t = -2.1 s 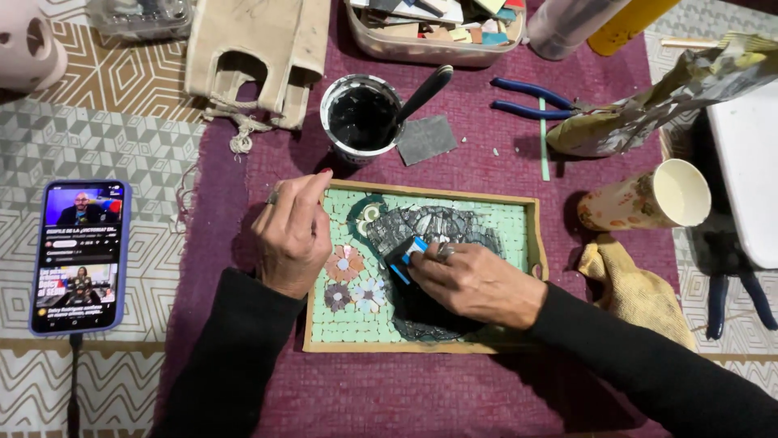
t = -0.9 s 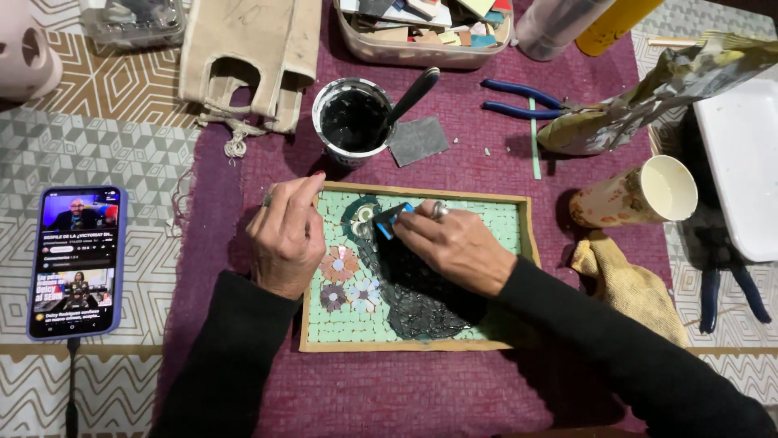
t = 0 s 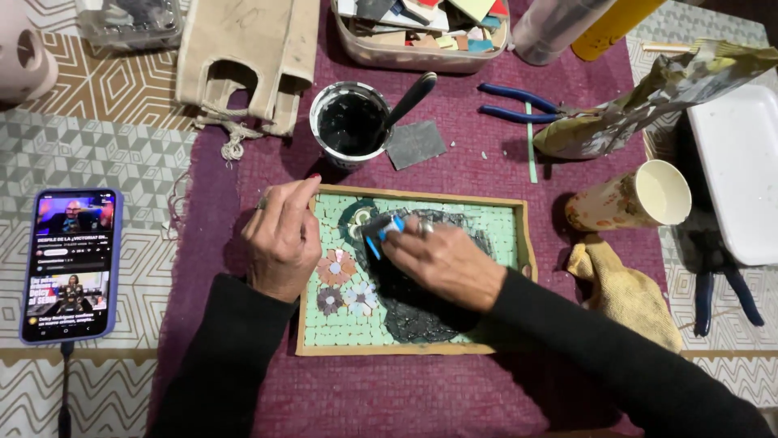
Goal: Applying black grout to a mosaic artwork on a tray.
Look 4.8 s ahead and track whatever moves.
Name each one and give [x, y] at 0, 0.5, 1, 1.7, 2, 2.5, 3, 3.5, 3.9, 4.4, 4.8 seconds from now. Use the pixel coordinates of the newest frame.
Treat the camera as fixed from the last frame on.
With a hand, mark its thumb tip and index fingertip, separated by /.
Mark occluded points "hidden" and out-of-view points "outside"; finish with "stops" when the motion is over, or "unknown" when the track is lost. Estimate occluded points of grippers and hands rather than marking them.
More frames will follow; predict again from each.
small blue plastic spreader card: [382, 234] [437, 264] [447, 264] [455, 238] [462, 245] [470, 245] [492, 220] [480, 179] [458, 121] [431, 134] [536, 142]
left hand: [297, 199]/[318, 175] [298, 196]/[318, 174] [298, 198]/[319, 173] [299, 200]/[320, 178] [301, 200]/[322, 175] [299, 198]/[318, 175] [299, 201]/[320, 178] [297, 204]/[315, 180] [298, 203]/[317, 177] [305, 199]/[262, 150] [303, 206]/[263, 147]
right hand: [398, 246]/[389, 245] [459, 274]/[444, 270] [465, 274]/[451, 271] [467, 251]/[458, 248] [495, 254]/[483, 252] [485, 263]/[476, 259] [510, 227]/[506, 214] [503, 176]/[489, 162] [470, 131]/[464, 112] [452, 147]/[453, 129] [563, 163]/[557, 138]

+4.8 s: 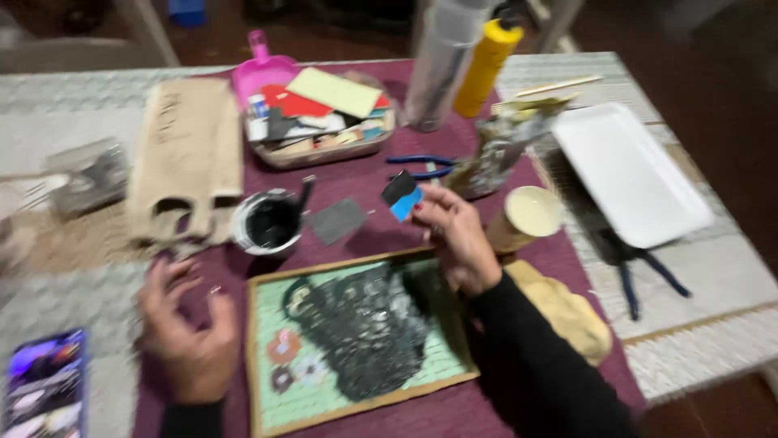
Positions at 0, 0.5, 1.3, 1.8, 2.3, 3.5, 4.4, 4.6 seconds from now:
small blue plastic spreader card: [402, 196] [709, 203] [651, 192] [767, 262] [651, 302] [376, 187] stops
white foam tray: [630, 173] [630, 173] [634, 148] [689, 221] [585, 361] [374, 355] [361, 217] [356, 208]
plastic cup of black grout: [270, 224] [270, 224] [270, 224] [270, 224] [270, 224] [294, 208] [449, 134] [453, 160]
left hand: [214, 297]/[161, 263] [545, 385]/[559, 338] [618, 211]/[597, 204] [623, 263]/[615, 258] [471, 397]/[479, 380] [270, 343]/[286, 332] [282, 177]/[292, 174] [280, 177]/[288, 169]
right hand: [422, 208]/[417, 189] [719, 222]/[729, 218] [667, 205]/[681, 201] [767, 287]/[765, 280] [701, 322]/[682, 286] [299, 246]/[281, 168] [448, 153]/[476, 54] [454, 180]/[481, 90]

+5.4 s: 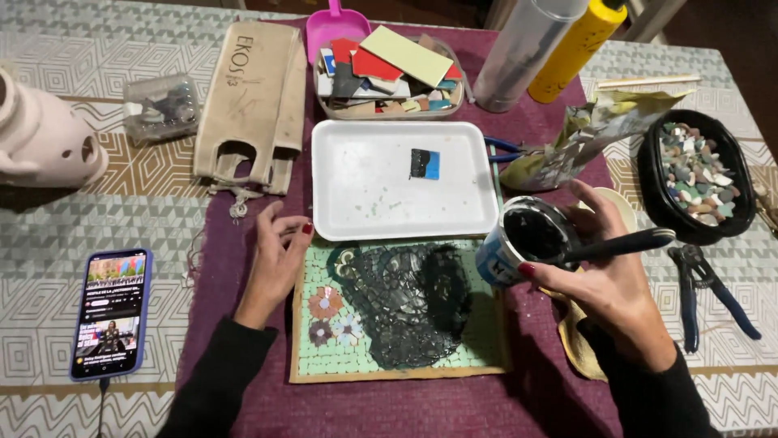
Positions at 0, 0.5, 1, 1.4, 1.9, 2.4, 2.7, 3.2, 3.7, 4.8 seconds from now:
plastic cup of black grout: [525, 241] [529, 215] [535, 186] [540, 198] [550, 195] [496, 207] [346, 246] [284, 296] [296, 302] [245, 256]
black-handled spoon: [611, 247] [611, 247] [611, 247] [611, 247] [611, 247] [611, 247] [611, 247] [378, 336] [373, 325] [415, 266]
left hand: [305, 227]/[281, 207] [321, 112]/[324, 118] [323, 102]/[332, 111] [322, 92]/[331, 100] [436, 237]/[428, 219] [434, 261]/[451, 177] [395, 283]/[361, 205] [331, 298]/[291, 257] [331, 302]/[309, 259] [299, 261]/[233, 236]
right hand: [531, 272]/[569, 184] [521, 260]/[566, 178] [512, 254]/[556, 175] [515, 264]/[563, 187] [527, 260]/[589, 183] [488, 258]/[552, 170] [370, 297]/[424, 181] [370, 353]/[358, 327] [385, 345]/[362, 320] [448, 274]/[434, 261]

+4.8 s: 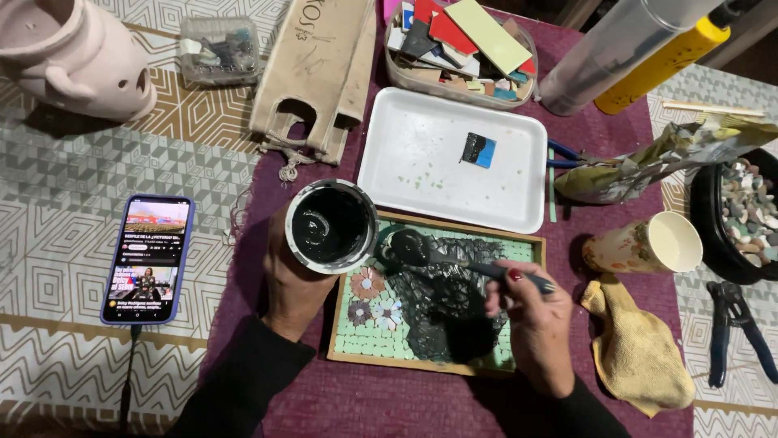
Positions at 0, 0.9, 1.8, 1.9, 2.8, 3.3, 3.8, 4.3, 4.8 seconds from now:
plastic cup of black grout: [331, 227] [324, 228] [327, 228] [327, 229] [327, 229] [340, 235] [330, 218] [302, 207] [305, 202]
black-handled spoon: [468, 265] [442, 262] [432, 304] [441, 316] [453, 342] [503, 273] [347, 208] stops
left hand: [350, 239]/[298, 203] [347, 243]/[296, 207] [345, 245]/[297, 208] [345, 245]/[297, 208] [344, 247]/[298, 210] [356, 250]/[314, 208] [363, 260]/[320, 204] [342, 236]/[271, 190] [336, 237]/[249, 185]
right hand: [512, 280]/[499, 264] [469, 280]/[461, 261] [455, 330]/[444, 306] [457, 334]/[445, 311] [470, 371]/[461, 345] [552, 293]/[544, 275] [492, 266]/[496, 224] [477, 171]/[491, 136] [480, 165]/[494, 141]

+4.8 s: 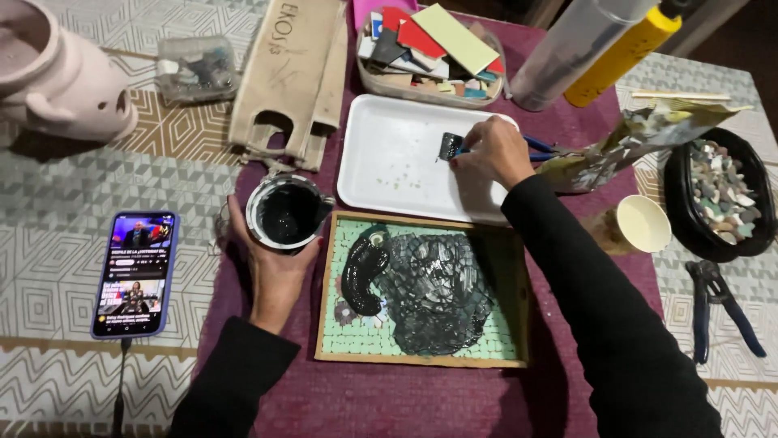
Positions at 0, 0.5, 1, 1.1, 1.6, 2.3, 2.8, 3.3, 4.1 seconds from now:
small blue plastic spreader card: [452, 147] [456, 152] [456, 144] [461, 134] [383, 264] [377, 236] [399, 245] [377, 256] [398, 243]
left hand: [320, 244]/[229, 200] [317, 246]/[232, 201] [316, 245]/[235, 201] [315, 243]/[234, 201] [316, 241]/[238, 200] [316, 242]/[245, 198] stops
right hand: [458, 165]/[469, 141] [462, 168]/[476, 142] [463, 149]/[470, 129] [464, 143]/[470, 131] [404, 271]/[399, 263] [383, 244]/[385, 235] [404, 245]/[411, 242] [380, 256]/[386, 253] [405, 242]/[411, 242]

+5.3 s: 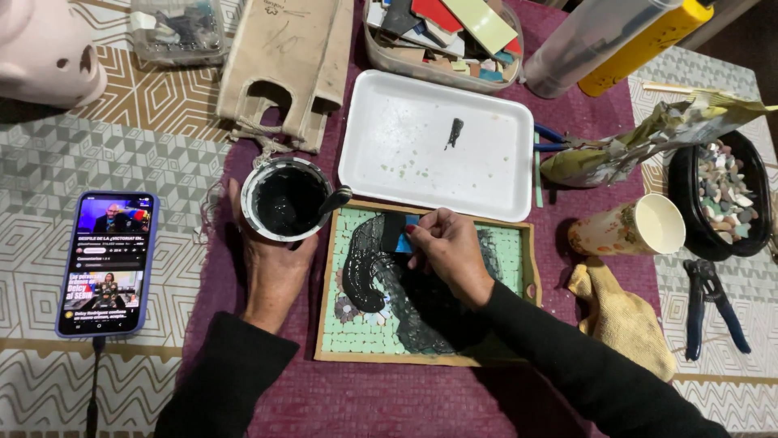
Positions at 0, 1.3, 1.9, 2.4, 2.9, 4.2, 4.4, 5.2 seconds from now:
small blue plastic spreader card: [400, 232] [403, 239] [392, 239] [425, 249] [419, 257] [382, 266] [365, 240] [360, 235]
right hand: [411, 229]/[416, 231] [416, 235]/[421, 237] [405, 234]/[412, 238] [438, 247]/[445, 248] [446, 259]/[441, 258] [402, 280]/[389, 268] [382, 252]/[378, 246] [369, 254]/[365, 249]

